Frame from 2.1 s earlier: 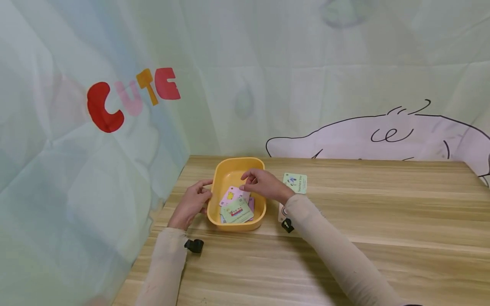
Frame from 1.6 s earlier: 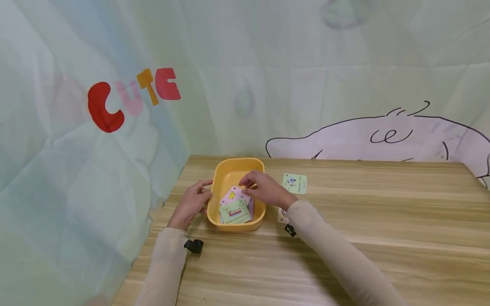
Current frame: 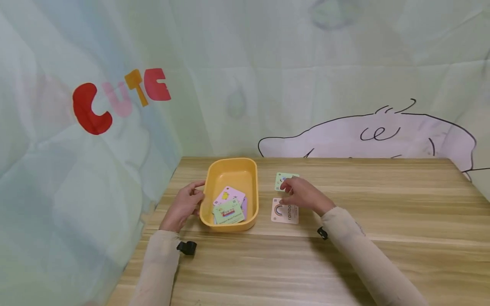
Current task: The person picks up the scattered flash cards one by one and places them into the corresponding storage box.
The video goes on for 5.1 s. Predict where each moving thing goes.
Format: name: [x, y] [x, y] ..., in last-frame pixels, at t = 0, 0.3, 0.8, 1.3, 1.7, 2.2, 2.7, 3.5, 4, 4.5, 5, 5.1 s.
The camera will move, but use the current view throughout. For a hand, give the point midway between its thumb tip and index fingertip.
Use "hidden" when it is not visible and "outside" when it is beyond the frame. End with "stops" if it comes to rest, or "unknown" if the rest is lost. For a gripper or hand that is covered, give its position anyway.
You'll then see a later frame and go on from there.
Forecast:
peach rainbow flash card: [285, 212] [285, 212] [284, 211] [283, 211] [284, 211] [285, 210] [287, 207] [288, 201] [287, 197] [283, 191] [272, 184] [268, 185]
right hand: [271, 195] [273, 202] [276, 207] [276, 207] [275, 206] [275, 207] [275, 203] [273, 194] [273, 189] [269, 183] [259, 176] [255, 177]

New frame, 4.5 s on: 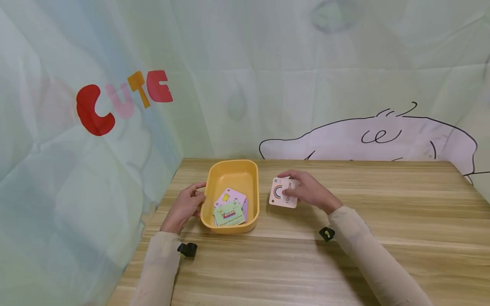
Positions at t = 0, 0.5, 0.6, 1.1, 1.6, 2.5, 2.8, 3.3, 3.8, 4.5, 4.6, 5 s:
peach rainbow flash card: [284, 193] [273, 186] [269, 187] [253, 190] [245, 193] [237, 195] [237, 197] [238, 197] [224, 208] stops
right hand: [270, 185] [260, 178] [256, 179] [240, 182] [233, 185] [225, 187] [225, 190] [227, 190] [226, 191] [225, 190] [226, 190] [235, 191]

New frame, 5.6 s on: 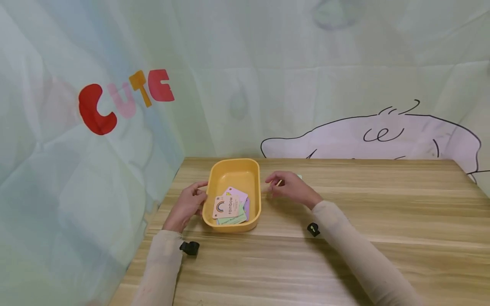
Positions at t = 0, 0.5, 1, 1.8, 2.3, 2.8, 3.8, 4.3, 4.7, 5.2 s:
green flash card with blue picture: [299, 177] [299, 177] [289, 183] stops
right hand: [260, 185] [273, 177] [277, 178] [277, 180] [277, 180] [278, 180] [280, 181] [280, 181] [280, 179] [280, 175]

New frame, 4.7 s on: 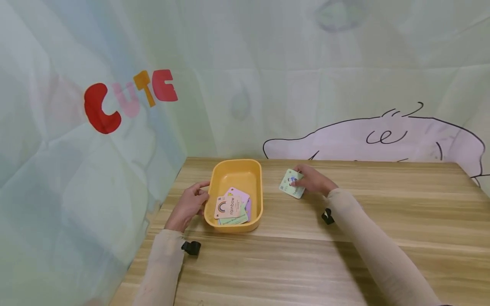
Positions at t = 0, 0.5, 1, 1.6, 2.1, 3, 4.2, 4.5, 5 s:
green flash card with blue picture: [292, 184] [292, 182] [289, 181] [286, 179] [279, 181] [265, 182] [244, 189] [242, 191] [241, 192]
right hand: [282, 180] [282, 176] [278, 173] [274, 171] [268, 173] [253, 175] [232, 182] stops

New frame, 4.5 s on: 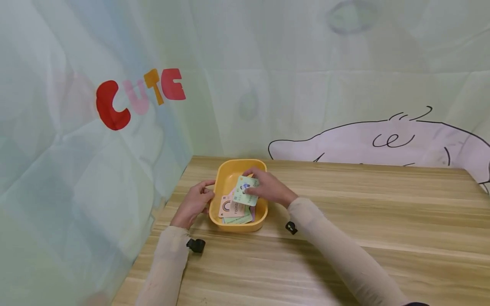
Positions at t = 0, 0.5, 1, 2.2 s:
green flash card with blue picture: [247, 190] [246, 192] [239, 199] [239, 199]

